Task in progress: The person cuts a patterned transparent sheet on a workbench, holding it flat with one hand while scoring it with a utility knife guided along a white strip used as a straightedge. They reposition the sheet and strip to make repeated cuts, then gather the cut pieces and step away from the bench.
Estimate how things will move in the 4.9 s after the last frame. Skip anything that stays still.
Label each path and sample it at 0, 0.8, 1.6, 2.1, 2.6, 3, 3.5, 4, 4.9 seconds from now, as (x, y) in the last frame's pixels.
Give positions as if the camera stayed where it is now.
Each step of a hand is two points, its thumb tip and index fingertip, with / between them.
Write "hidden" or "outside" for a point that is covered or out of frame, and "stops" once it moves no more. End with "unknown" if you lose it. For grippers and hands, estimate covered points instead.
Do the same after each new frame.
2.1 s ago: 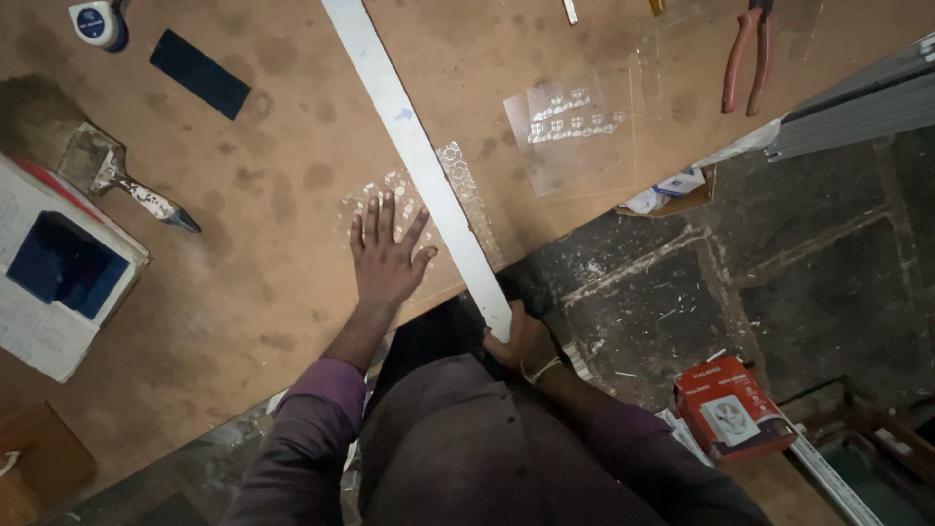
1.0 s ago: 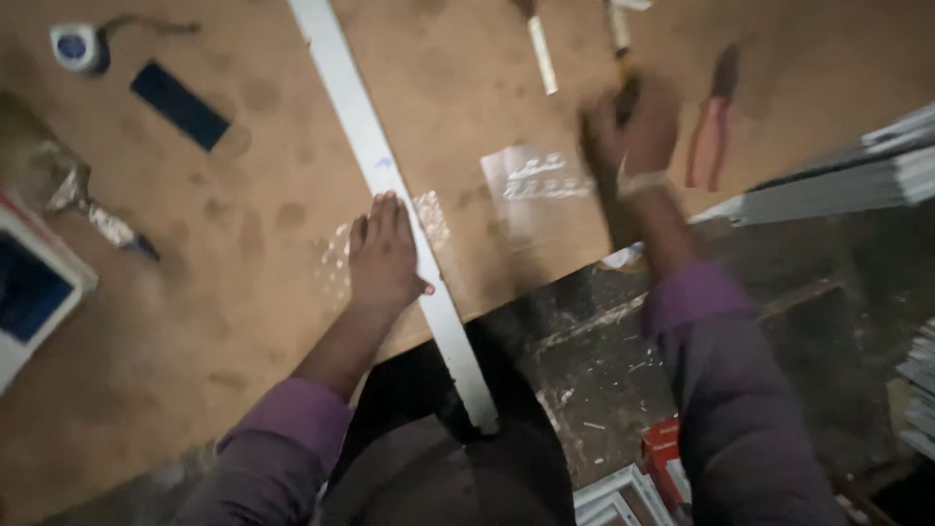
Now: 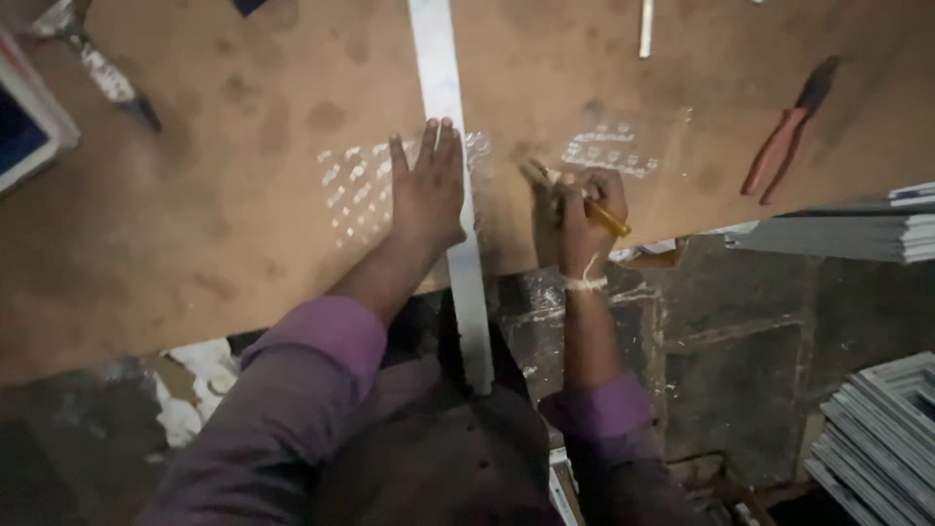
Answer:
long white straightedge strip: (446, 124) (440, 157) (440, 157) (440, 157) (440, 157) (440, 157) (440, 157) (451, 202) (424, 203)
pen-shaped cutter with amber handle: (581, 200) (478, 180) (463, 180) (460, 177) (466, 219) (480, 278) (519, 347) (497, 344) (461, 350)
left hand: (459, 238)/(452, 136) (452, 231)/(453, 131) (452, 220)/(455, 139) (462, 197)/(459, 128) (462, 224)/(455, 137) (455, 224)/(454, 132) (462, 229)/(456, 126) (404, 253)/(385, 174) (408, 253)/(395, 182)
right hand: (562, 180)/(573, 184) (480, 170)/(483, 150) (470, 171)/(470, 151) (471, 172)/(471, 154) (484, 226)/(478, 203) (481, 282)/(479, 269) (515, 348)/(525, 336) (455, 364)/(482, 350) (431, 367)/(452, 357)

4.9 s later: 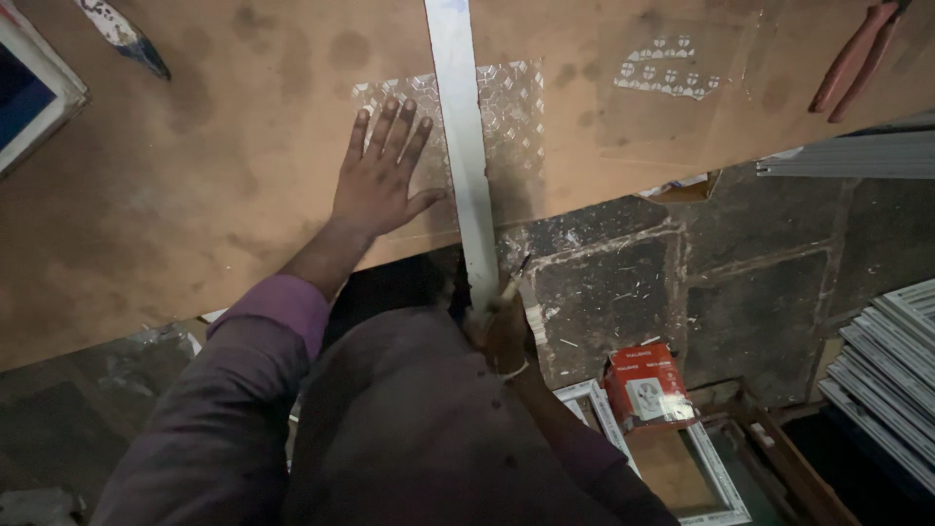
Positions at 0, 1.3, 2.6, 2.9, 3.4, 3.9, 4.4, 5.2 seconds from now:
long white straightedge strip: (465, 139) (454, 120) (454, 120) (454, 120) (446, 13) outside (416, 16) (413, 47)
pen-shaped cutter with amber handle: (508, 292) (510, 109) (506, 242) (534, 303) (509, 276) (484, 276) (477, 277) (471, 281)
left hand: (443, 196)/(424, 119) (471, 202)/(469, 92) (469, 196)/(463, 88) (470, 198)/(464, 89) (404, 212)/(404, 135) (412, 203)/(421, 132) (416, 206)/(414, 131) (415, 205)/(406, 124)
right hand: (470, 312)/(491, 300) (500, 108)/(507, 83) (498, 244)/(498, 216) (524, 298)/(534, 282) (463, 303)/(493, 286) (450, 300)/(465, 286) (441, 300)/(461, 287) (430, 304)/(450, 294)

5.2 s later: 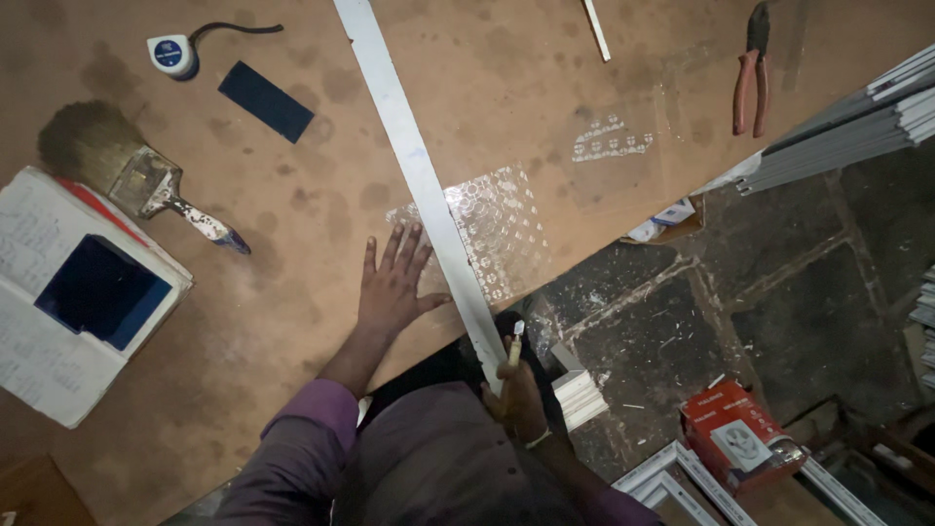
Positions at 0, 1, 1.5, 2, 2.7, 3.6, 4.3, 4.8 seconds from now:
long white straightedge strip: (422, 183) (418, 191) (418, 191) (418, 191) (418, 191) (418, 191) (433, 230) (429, 229)
pen-shaped cutter with amber handle: (514, 354) (491, 219) (476, 217) (465, 219) (464, 224) (543, 362) (513, 362) (508, 363)
left hand: (449, 300)/(427, 238) (460, 295)/(426, 203) (459, 298)/(430, 205) (456, 299)/(432, 208) (456, 301)/(435, 214) (461, 303)/(435, 212) (439, 314)/(420, 242) (445, 316)/(417, 240)
right hand: (484, 385)/(499, 370) (492, 218)/(491, 208) (473, 224)/(476, 202) (459, 225)/(460, 207) (457, 230)/(457, 216) (530, 364)/(527, 340) (506, 379)/(501, 361) (497, 381)/(493, 368)

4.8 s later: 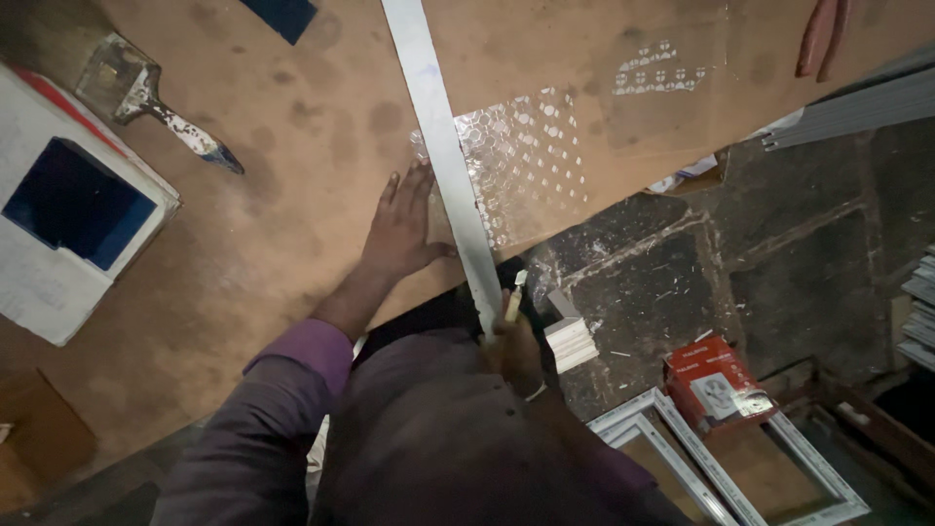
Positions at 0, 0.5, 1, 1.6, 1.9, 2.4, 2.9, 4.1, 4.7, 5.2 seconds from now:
long white straightedge strip: (446, 158) (444, 156) (440, 134) (424, 96) (430, 97) (431, 96) (440, 124) (440, 124) (440, 124) (448, 155)
pen-shaped cutter with amber handle: (513, 307) (507, 306) (509, 305) (504, 303) (505, 307) (541, 291) (532, 151) (473, 151) (504, 270) (530, 303)
left hand: (455, 255)/(430, 171) (456, 255)/(427, 170) (455, 250)/(435, 178) (454, 252)/(428, 169) (454, 248)/(430, 167) (455, 233)/(415, 139) (468, 232)/(444, 132) (466, 230)/(451, 134) (460, 221)/(445, 125) (434, 236)/(412, 175)
right hand: (501, 324)/(498, 311) (492, 325)/(491, 308) (497, 320)/(500, 292) (492, 319)/(494, 296) (486, 328)/(503, 303) (529, 304)/(530, 292) (534, 153)/(527, 138) (468, 163)/(469, 143) (497, 276)/(511, 274) (482, 344)/(513, 318)

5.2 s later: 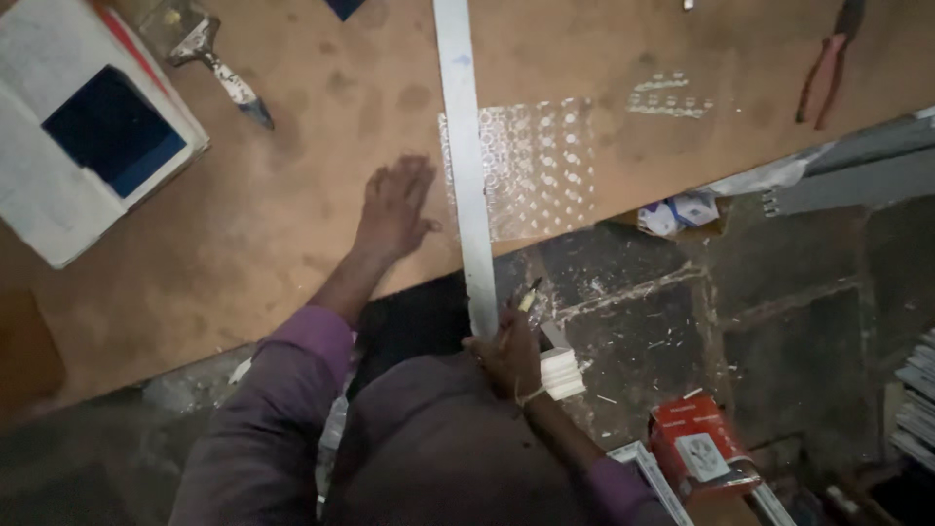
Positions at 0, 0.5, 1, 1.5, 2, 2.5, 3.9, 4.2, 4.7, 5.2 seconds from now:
long white straightedge strip: (466, 153) (457, 141) (360, 138) (360, 46) (356, 112) (346, 227) stops
square patterned transparent sheet: (519, 172) (519, 172) (519, 172) (517, 173) (469, 206) (467, 220) (472, 221) (466, 215) stops
pen-shaped cutter with amber handle: (524, 305) (495, 304) (516, 193) (503, 136) (499, 201) (535, 107) (521, 84) stops
red-handled pliers: (828, 61) (828, 61) (828, 61) (828, 61) (828, 61) (828, 61) (856, 201) (630, 322) (568, 312) (561, 309)
left hand: (441, 227)/(430, 165) (442, 207)/(419, 170) (380, 233)/(340, 197) (373, 231)/(349, 197) (380, 243)/(353, 208) (453, 263)/(463, 231) (455, 222)/(449, 199) (505, 219)/(505, 177) stops
right hand: (472, 342)/(505, 322) (460, 339)/(476, 321) (492, 224)/(501, 215) (485, 186)/(494, 164) (445, 221)/(464, 210) (537, 115)/(536, 76) (787, 219)/(772, 206) (622, 318)/(605, 331) (558, 325)/(563, 330) (558, 325)/(564, 327)

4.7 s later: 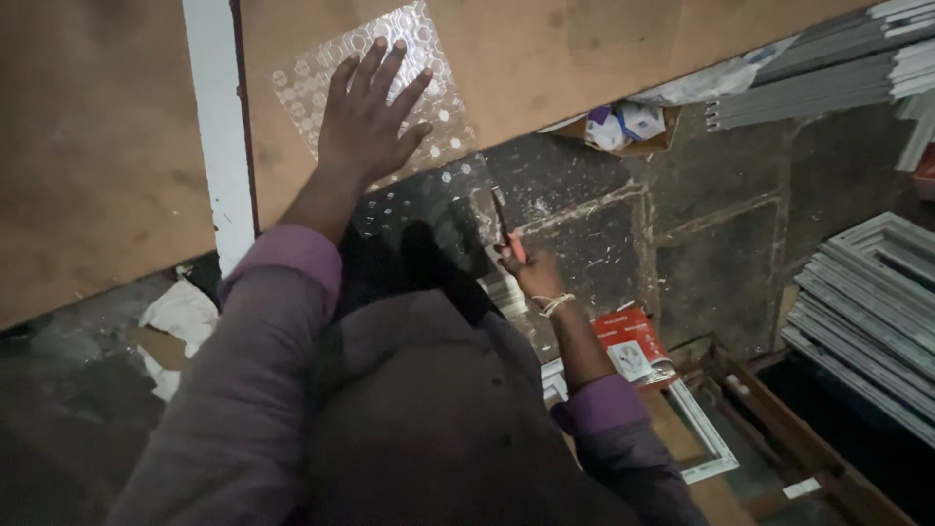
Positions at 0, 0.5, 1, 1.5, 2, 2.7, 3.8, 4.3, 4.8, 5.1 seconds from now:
square patterned transparent sheet: (383, 120) (380, 120) (379, 122) (378, 122) (378, 122) (375, 107) (372, 104) (381, 112) (396, 131) (395, 128)
red-handled pliers: (508, 234) (500, 230) (495, 219) (495, 219) (495, 219) (506, 220) (694, 56) (735, 103) (508, 247) (506, 236)
narrow patterned transparent strip: hidden hidden hidden hidden hidden (430, 206) outside outside stops
left hand: (428, 125)/(426, 72) (428, 125)/(427, 71) (430, 124)/(426, 70) (428, 126)/(427, 71) (429, 125)/(427, 71) (426, 125)/(424, 74) (424, 123)/(423, 74) (426, 124)/(426, 72) (445, 148)/(451, 97) (447, 148)/(449, 96)
right hand: (498, 249)/(503, 253) (498, 248)/(504, 249) (491, 235)/(501, 233) (488, 237)/(493, 248) (485, 236)/(490, 231) (492, 237)/(495, 235) (652, 84)/(655, 87) (700, 103)/(701, 120) (500, 266)/(502, 268) (505, 256)/(501, 248)

